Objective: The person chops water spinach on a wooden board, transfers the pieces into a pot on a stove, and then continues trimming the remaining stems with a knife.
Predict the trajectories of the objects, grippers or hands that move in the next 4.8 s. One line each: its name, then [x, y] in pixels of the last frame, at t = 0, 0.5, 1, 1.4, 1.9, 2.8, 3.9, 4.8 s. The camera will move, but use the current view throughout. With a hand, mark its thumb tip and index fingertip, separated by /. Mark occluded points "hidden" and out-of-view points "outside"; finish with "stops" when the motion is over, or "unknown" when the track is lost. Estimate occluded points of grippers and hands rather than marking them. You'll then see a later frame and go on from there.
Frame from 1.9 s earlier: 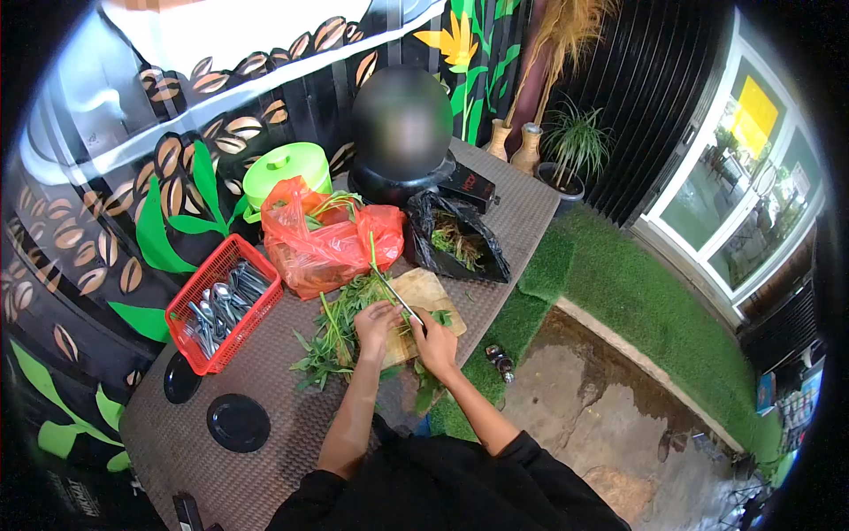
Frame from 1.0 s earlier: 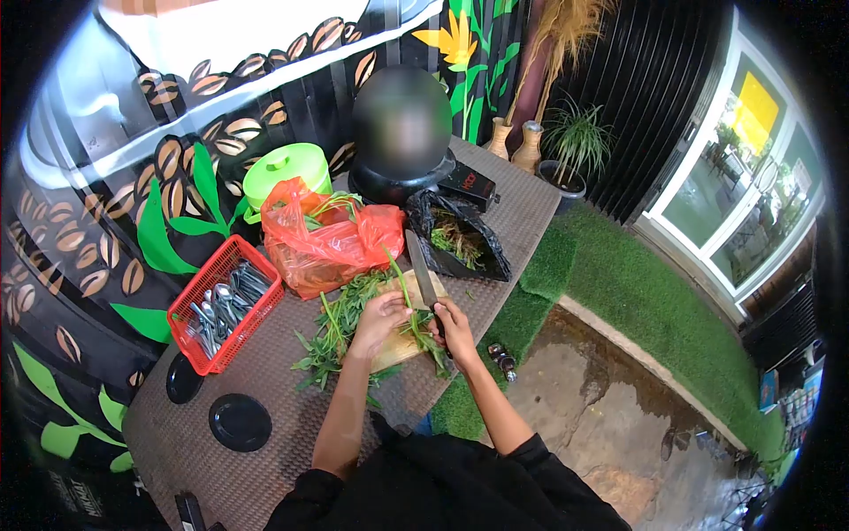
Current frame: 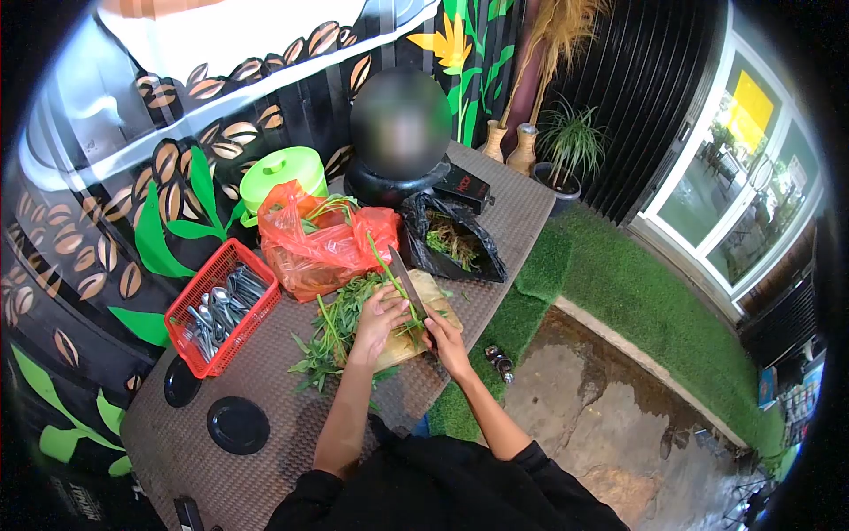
black-handled kitchen knife: [411, 293] [402, 301] [413, 272] [416, 290] [406, 287] [409, 289] [409, 279] [419, 280]
long water spinach stalk: [397, 284] [378, 286] [379, 283] [395, 277] [383, 274] [359, 279] [331, 294] [345, 276]
left hand: [405, 299]/[399, 283] [389, 295]/[381, 285] [390, 288]/[377, 276] [401, 281]/[390, 269] [396, 278]/[381, 270] [399, 285]/[385, 277] [354, 287]/[348, 281] [361, 273]/[357, 273]
right hand: [428, 317]/[422, 305] [412, 309]/[414, 299] [429, 294]/[422, 298] [430, 315]/[422, 306] [425, 314]/[427, 290] [420, 313]/[420, 292] [419, 288]/[410, 285] [430, 296]/[426, 304]

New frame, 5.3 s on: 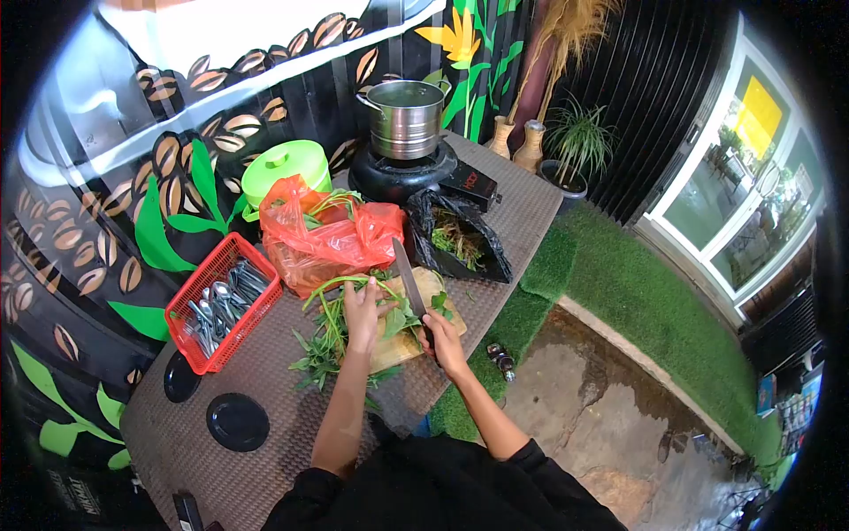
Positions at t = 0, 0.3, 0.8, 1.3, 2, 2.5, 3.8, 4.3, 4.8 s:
long water spinach stalk: [350, 279] [355, 279] [355, 273] [354, 270] [355, 273] [358, 280] [360, 298] [355, 291] [371, 294]
left hand: [374, 275]/[365, 272] [386, 285]/[371, 271] [388, 287]/[376, 278] [387, 285]/[375, 274] [389, 286]/[375, 274] [393, 292]/[381, 284] [385, 293]/[383, 291] [381, 292]/[383, 288] [384, 292]/[386, 282]

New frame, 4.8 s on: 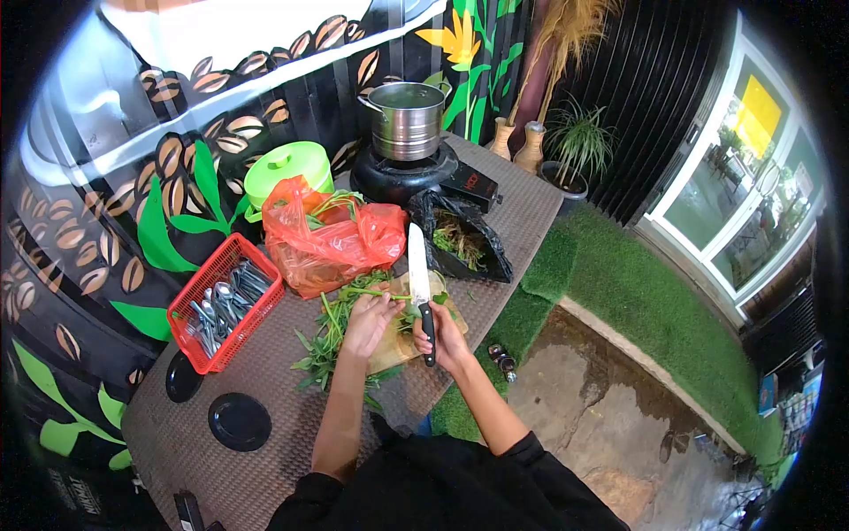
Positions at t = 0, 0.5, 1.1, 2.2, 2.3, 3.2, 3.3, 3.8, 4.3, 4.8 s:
black-handled kitchen knife: [421, 285] [399, 286] [448, 291] [462, 283] [462, 280] [456, 291] [466, 291] [472, 288] [473, 292] hidden
long water spinach stalk: [373, 293] [346, 282] [360, 278] [435, 286] [442, 297] [441, 305] [438, 305] [433, 306] [429, 312] [421, 318]
left hand: [386, 291]/[388, 282] [384, 292]/[384, 288] [378, 300]/[381, 288] [420, 327]/[422, 321] [424, 330]/[426, 325] [436, 292]/[437, 284] [438, 293]/[438, 283] [451, 303]/[452, 287] [444, 306]/[453, 293] [435, 304]/[451, 295]
right hand: [434, 299]/[420, 320] [411, 299]/[405, 306] [452, 309]/[458, 307] [444, 309]/[440, 314] [447, 308]/[444, 313] [454, 322]/[453, 324] [478, 313]/[465, 311] [493, 311]/[471, 298] [496, 317]/[469, 310] unknown

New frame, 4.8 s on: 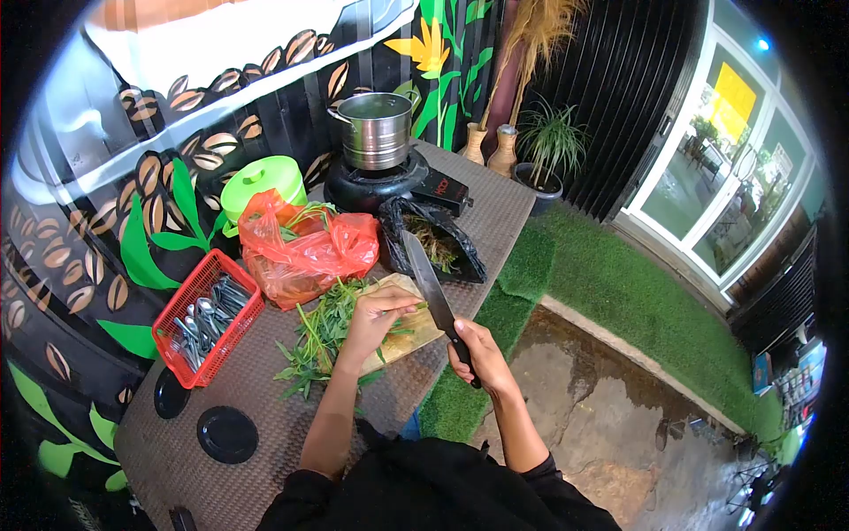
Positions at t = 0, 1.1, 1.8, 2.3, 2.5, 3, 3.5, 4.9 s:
black-handled kitchen knife: hidden [421, 312] [449, 291] [447, 302] [442, 305] stops
long water spinach stalk: [391, 319] [388, 322] [403, 292] [404, 294] [402, 295] [413, 302] [419, 303] [436, 321]
left hand: [404, 305]/[419, 294] [411, 314]/[401, 286] [423, 303]/[429, 298] [422, 306]/[426, 301] [421, 307]/[424, 301] [422, 314]/[429, 304] [410, 298]/[419, 295] [411, 300]/[417, 293]

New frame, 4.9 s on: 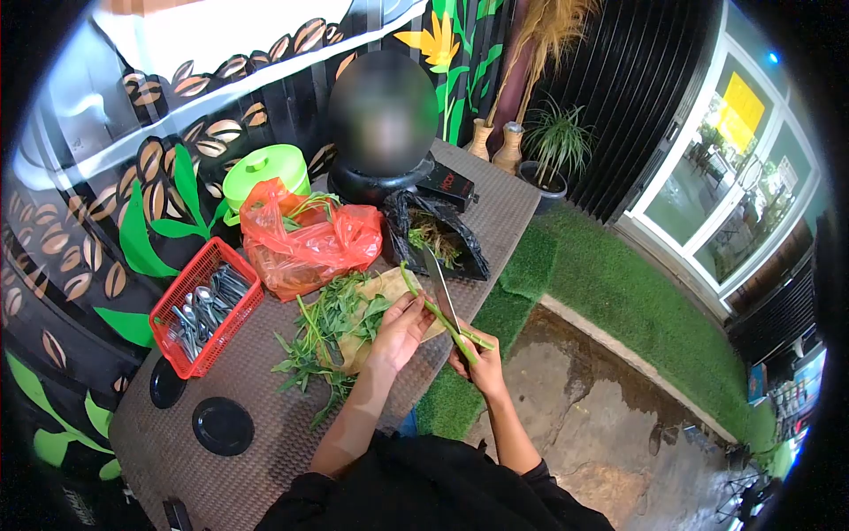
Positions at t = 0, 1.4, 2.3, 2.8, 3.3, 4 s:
long water spinach stalk: [440, 319] [448, 326] [456, 335] [459, 337] [466, 342] [461, 337]
left hand: [415, 296]/[422, 289] [417, 301]/[425, 296] [428, 312]/[432, 304] stops

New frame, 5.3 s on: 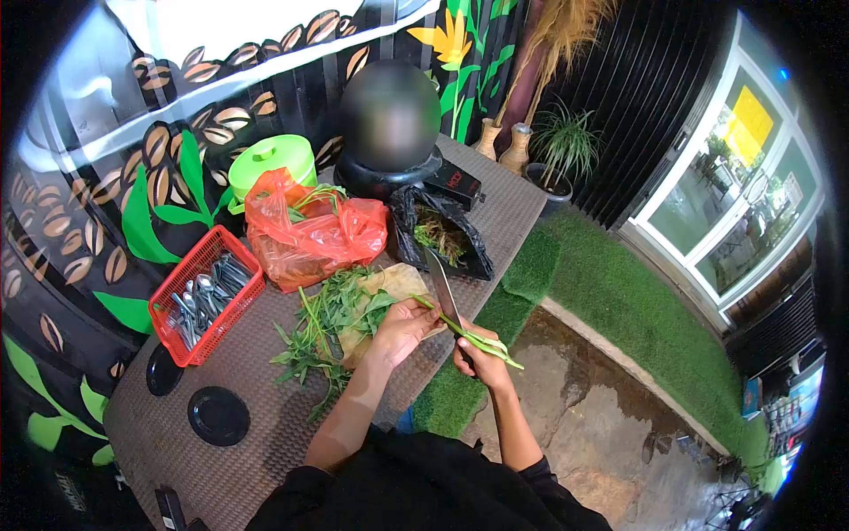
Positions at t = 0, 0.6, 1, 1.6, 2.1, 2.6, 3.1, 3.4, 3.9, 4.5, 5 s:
black-handled kitchen knife: [447, 300] [448, 294] [442, 297] [446, 301] [450, 294] [445, 302] [448, 295] [445, 297] [440, 303] [417, 308] [399, 287]
long water spinach stalk: [464, 333] [466, 330] [466, 331] [467, 334] [474, 328] [472, 333] [474, 331] [476, 332] [473, 334] [461, 328] [424, 303]
left hand: [432, 307]/[435, 304] [427, 299]/[432, 295] [433, 308]/[437, 303] [430, 302]/[433, 301] [439, 307]/[443, 301] [432, 304]/[435, 300] [429, 307]/[436, 303] [428, 304]/[435, 299] [430, 312]/[434, 305] [418, 317]/[418, 314] [377, 292]/[381, 289]
right hand: [457, 335]/[450, 311] [459, 332]/[451, 311] [456, 332]/[450, 307] [459, 334]/[452, 308] [460, 326]/[448, 317] [455, 335]/[448, 311] [458, 327]/[448, 311] [456, 329]/[449, 310] [453, 332]/[444, 312] [439, 330]/[424, 314] [419, 305]/[408, 315]

